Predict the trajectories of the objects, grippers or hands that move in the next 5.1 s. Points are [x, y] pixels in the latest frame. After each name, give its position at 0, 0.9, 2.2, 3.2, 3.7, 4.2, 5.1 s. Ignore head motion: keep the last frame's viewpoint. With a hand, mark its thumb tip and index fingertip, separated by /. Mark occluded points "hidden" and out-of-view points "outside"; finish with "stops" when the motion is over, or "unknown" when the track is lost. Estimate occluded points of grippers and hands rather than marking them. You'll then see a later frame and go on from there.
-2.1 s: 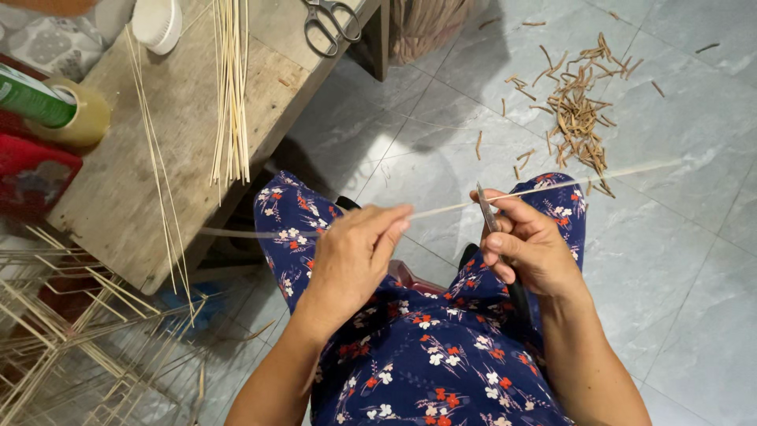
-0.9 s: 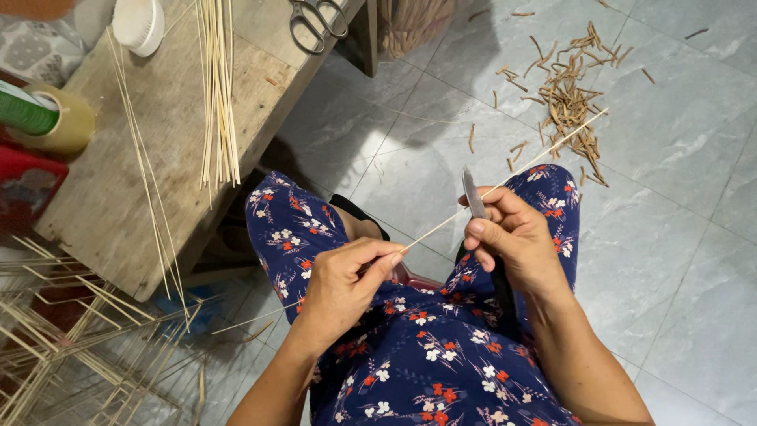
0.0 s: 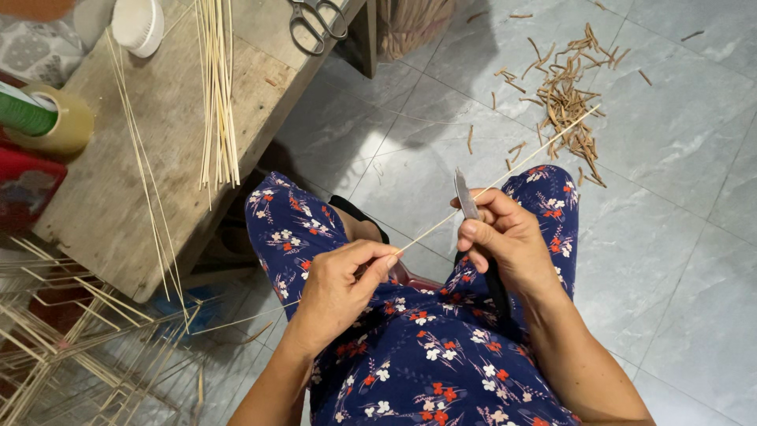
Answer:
black-handled knife: [483, 245] [455, 261] [509, 219] [499, 256] [501, 254] [535, 215] [479, 274]
thin bamboo strip: [408, 246] [395, 255] [383, 261] [338, 231] [399, 209] [349, 210] [382, 249]
left hand: [393, 255]/[399, 247] [405, 253]/[410, 250] [377, 267]/[383, 262] [336, 237]/[341, 225] [373, 224]/[377, 216] [275, 249]/[277, 244] [357, 257]/[365, 256]
right hand: [465, 222]/[457, 206] [434, 245]/[422, 226] [495, 191]/[489, 181] [489, 214]/[468, 180] [505, 208]/[493, 162] [553, 175]/[542, 141] [461, 236]/[444, 196]

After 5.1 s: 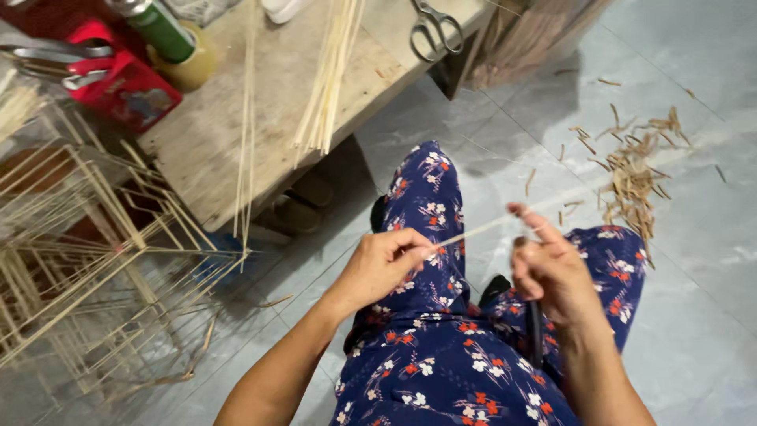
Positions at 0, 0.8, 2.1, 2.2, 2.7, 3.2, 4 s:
black-handled knife: [531, 290] [525, 281] [509, 286] [509, 286] [507, 285] [498, 288] [600, 269]
thin bamboo strip: [444, 244] [247, 94] hidden hidden hidden hidden hidden
flat bamboo strip: hidden hidden hidden hidden [317, 63] [316, 40] [642, 167]
left hand: [419, 245]/[425, 247] [235, 173]/[226, 164] [300, 129]/[295, 129] [299, 130]/[294, 129] [292, 128]/[288, 127] [283, 124]/[280, 116] [433, 264]/[442, 252]
right hand: [524, 249]/[511, 211] [520, 240]/[505, 222] [499, 247]/[485, 234] [500, 247]/[485, 233] [498, 246]/[484, 233] [479, 259]/[467, 243] [607, 227]/[607, 182]

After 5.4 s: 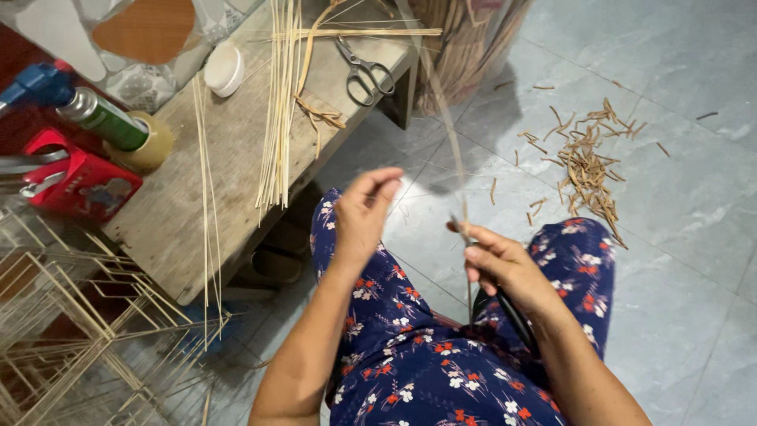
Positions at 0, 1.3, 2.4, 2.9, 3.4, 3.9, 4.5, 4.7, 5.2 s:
black-handled knife: [491, 284] [504, 240] [503, 248] [509, 238] [511, 211] [523, 218] [496, 225] [500, 225] [528, 210]
flat bamboo strip: [455, 154] [491, 152] [491, 152] [448, 99] [405, 155] [513, 148] [602, 78] [603, 80] [568, 96]
dried brown plant strand: [304, 73] [376, 23] outside outside hidden hidden hidden hidden hidden
left hand: [394, 183]/[395, 172] [372, 60]/[380, 34] [428, 30]/[434, 7] [458, 109]/[463, 104] [431, 152]/[437, 145] [440, 181]/[441, 162] [463, 195]/[470, 198] [463, 198]/[471, 204] [453, 216]/[464, 226]
right hand: [467, 250]/[452, 227] [489, 207]/[478, 199] [485, 208]/[470, 197] [480, 197]/[468, 167] [511, 177]/[484, 151] [511, 184]/[491, 158] [477, 220]/[472, 182] [478, 221]/[475, 186] [500, 208]/[499, 175]

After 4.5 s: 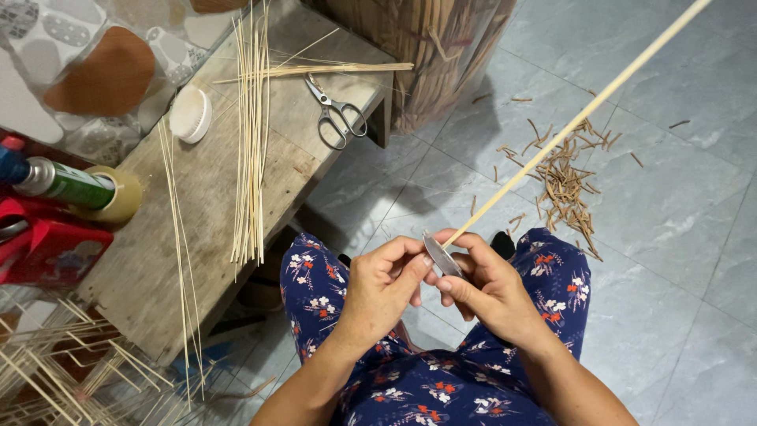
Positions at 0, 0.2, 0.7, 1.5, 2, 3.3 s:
black-handled knife: [464, 284] [467, 283] [494, 268] [502, 272] [545, 236] [523, 226]
flat bamboo strip: [556, 140] [558, 142] [525, 155] [498, 206] [497, 240] [437, 181]
left hand: [428, 256]/[436, 257] [428, 261]/[437, 264] [419, 278]/[432, 286] [437, 285]/[435, 292] [397, 328]/[395, 335] [377, 275]/[384, 277]
right hand: [444, 281]/[438, 238] [445, 281]/[441, 241] [467, 267]/[464, 231] [468, 261]/[466, 232] [529, 215]/[527, 189] [496, 211]/[489, 217]

